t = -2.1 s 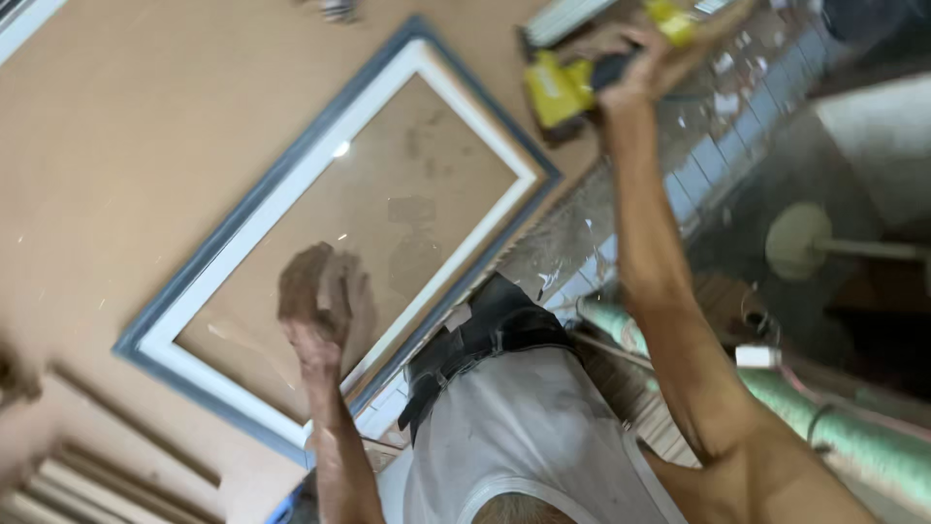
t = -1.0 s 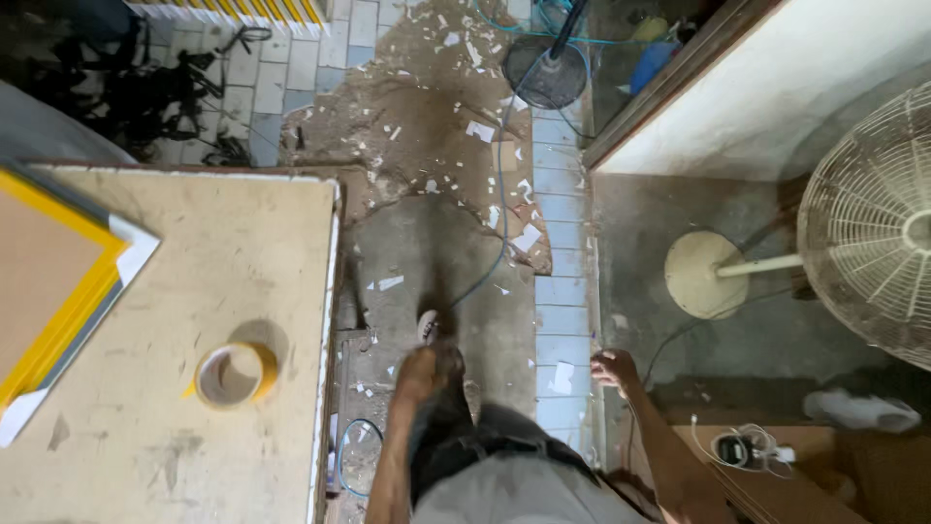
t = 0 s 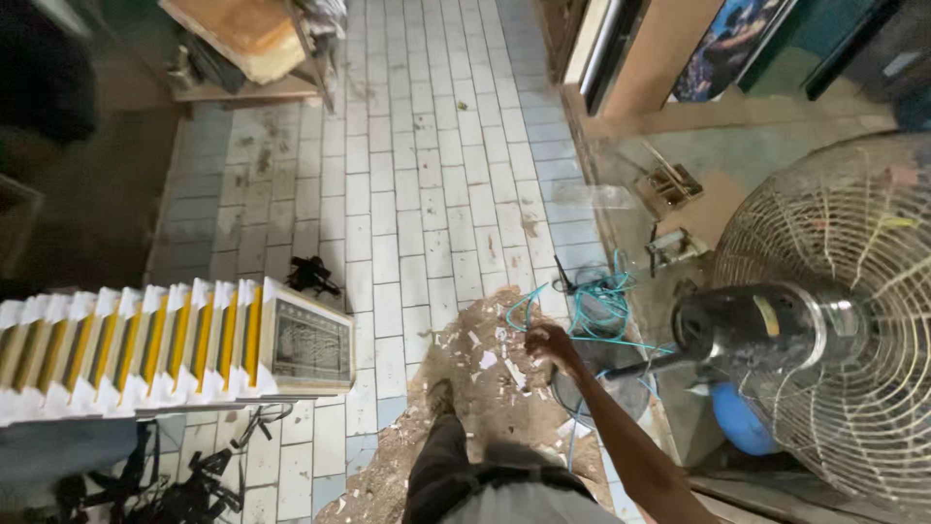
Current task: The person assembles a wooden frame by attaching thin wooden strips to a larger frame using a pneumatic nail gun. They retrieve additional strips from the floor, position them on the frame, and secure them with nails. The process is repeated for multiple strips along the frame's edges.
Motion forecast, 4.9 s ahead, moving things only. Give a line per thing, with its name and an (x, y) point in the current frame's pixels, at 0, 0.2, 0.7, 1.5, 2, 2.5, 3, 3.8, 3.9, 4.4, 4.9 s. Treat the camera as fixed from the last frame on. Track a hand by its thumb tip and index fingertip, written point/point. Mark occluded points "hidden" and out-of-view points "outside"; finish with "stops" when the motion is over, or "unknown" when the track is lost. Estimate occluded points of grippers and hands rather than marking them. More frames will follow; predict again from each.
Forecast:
left hand: (404, 462)/(400, 461) (398, 265)/(396, 265) (389, 118)/(385, 128) outside outside outside outside outside outside outside outside
right hand: (517, 339)/(515, 335) (538, 359)/(539, 361) (467, 72)/(471, 69) outside outside outside outside outside outside outside outside

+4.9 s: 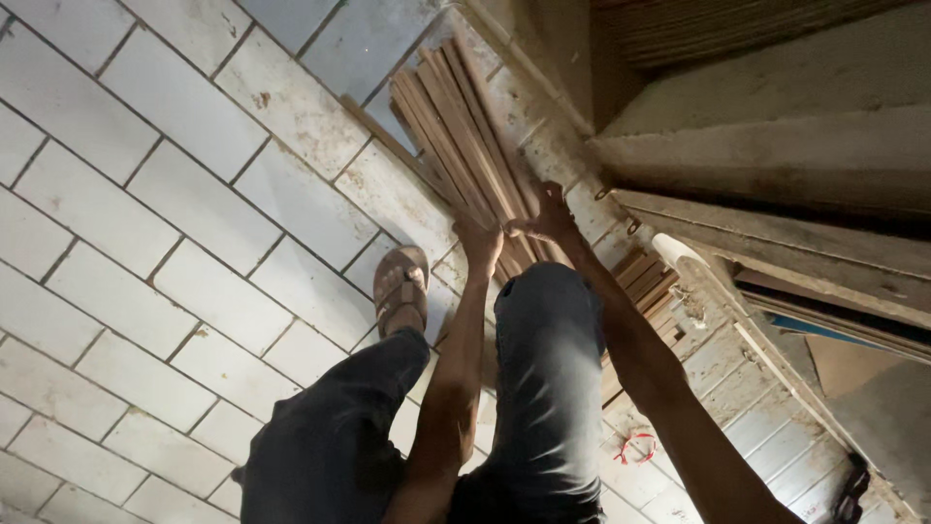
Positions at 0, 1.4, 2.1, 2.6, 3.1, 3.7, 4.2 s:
bundle of long wooden strips: (477, 172) (469, 149) (567, 182) (432, 191) (414, 248) (440, 246) (437, 239)
bundle of short wooden strips: (637, 279) (637, 279) (637, 279) (637, 279) (637, 279) (571, 322) (587, 336)
left hand: (514, 197)/(452, 187) (506, 225)/(478, 182) (542, 270)/(486, 153) (444, 192)/(441, 180) (423, 269)/(442, 250) (412, 340)/(444, 310) (427, 272)/(470, 228)
right hand: (503, 221)/(529, 180) (499, 229)/(524, 170) (532, 236)/(562, 164) (425, 226)/(467, 143) (574, 322)/(581, 297) (550, 314)/(599, 310) (574, 328)/(614, 320)

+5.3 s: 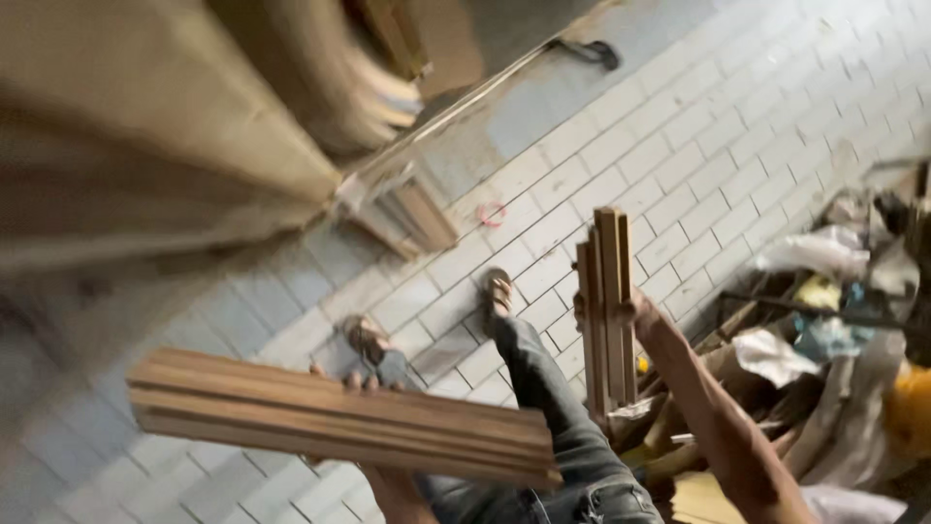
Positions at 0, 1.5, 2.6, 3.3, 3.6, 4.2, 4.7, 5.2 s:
bundle of long wooden strips: (346, 418) outside outside outside outside outside outside outside
bundle of short wooden strips: (607, 313) outside outside outside outside outside outside outside
left hand: (307, 424)/(328, 379) outside outside outside outside outside outside outside
right hand: (632, 329)/(583, 291) outside outside outside outside outside outside outside

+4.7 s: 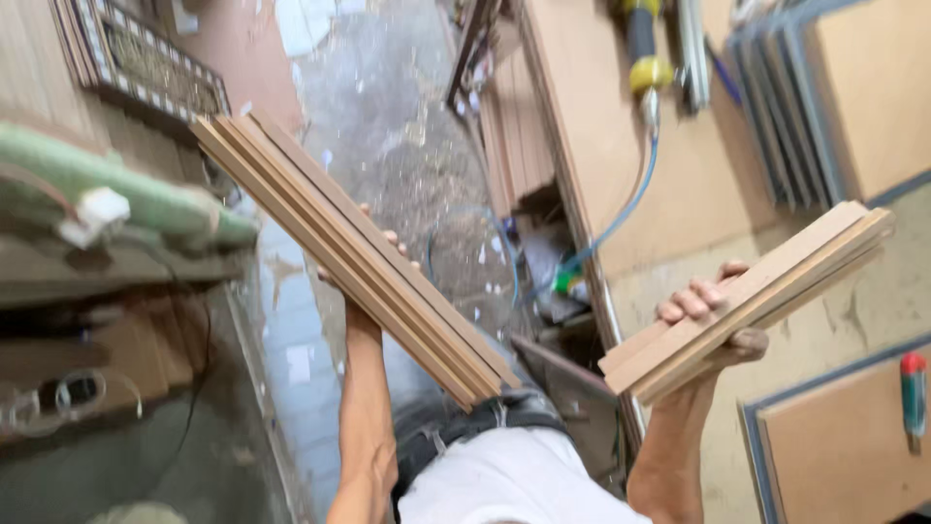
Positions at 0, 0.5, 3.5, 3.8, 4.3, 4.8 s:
bundle of long wooden strips: (356, 259) outside outside stops
bundle of short wooden strips: (745, 306) (732, 202) outside stops
left hand: (324, 278)/(365, 216) outside outside outside (502, 88)/(509, 91) (414, 275)/(427, 288)
right hand: (745, 349)/(741, 292) (707, 207)/(734, 173) outside (660, 0)/(686, 20) (376, 313)/(375, 330) (417, 368)/(416, 378)

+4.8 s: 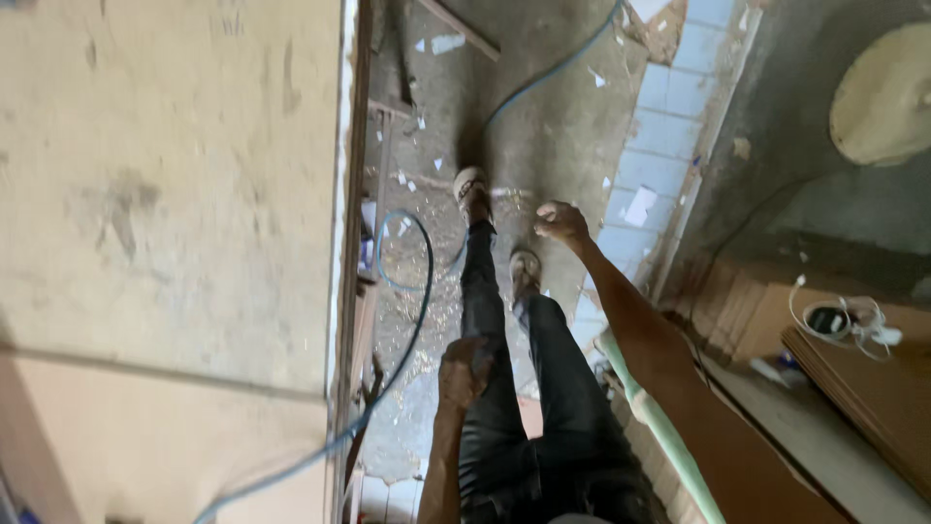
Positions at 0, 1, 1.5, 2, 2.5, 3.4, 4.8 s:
long thin wooden strip: (458, 26) (502, 81) outside outside outside outside outside
left hand: (490, 356)/(482, 334) (515, 261)/(487, 229) outside outside outside outside outside
right hand: (529, 226)/(533, 208) (495, 176)/(489, 161) (473, 466)/(458, 452) (244, 475)/(251, 446) (168, 503)/(179, 475) outside outside

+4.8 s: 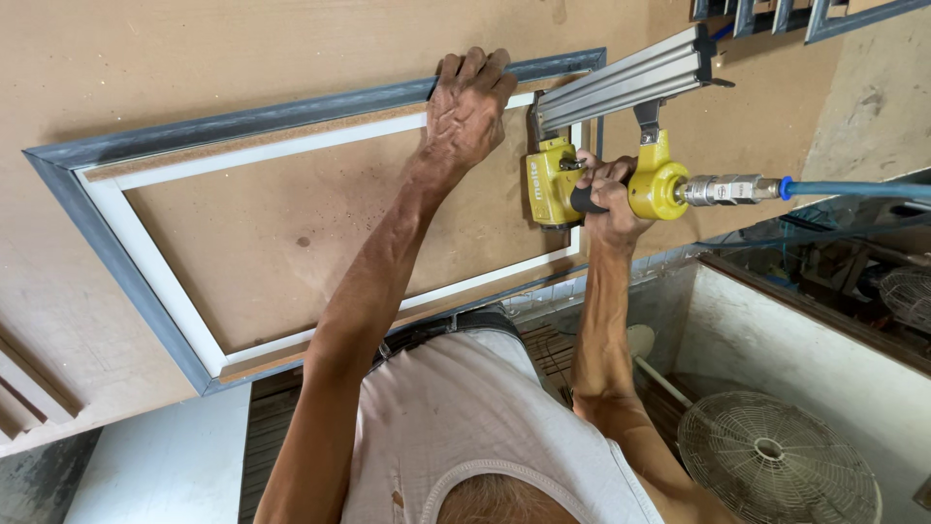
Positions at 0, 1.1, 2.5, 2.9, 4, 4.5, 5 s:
yellow pneumatic nail gun: (604, 172) (484, 196) (287, 249) (320, 247) (371, 186) (365, 177) (376, 177)
grey and white picture frame: (349, 221) (362, 216) (375, 221) (373, 209) (356, 192) stops
long thin wooden strip: (335, 128) (339, 115) (351, 113) (347, 114) (318, 112) stops
left hand: (495, 91)/(504, 81) (362, 104)/(372, 99) (250, 135)/(264, 115) (248, 120)/(251, 105) outside outside unknown
right hand: (605, 185)/(614, 187) (500, 194)/(512, 193) (372, 236)/(380, 227) (404, 234)/(411, 216) (383, 138)/(386, 129) (402, 141)/(410, 140) (417, 133)/(416, 112)

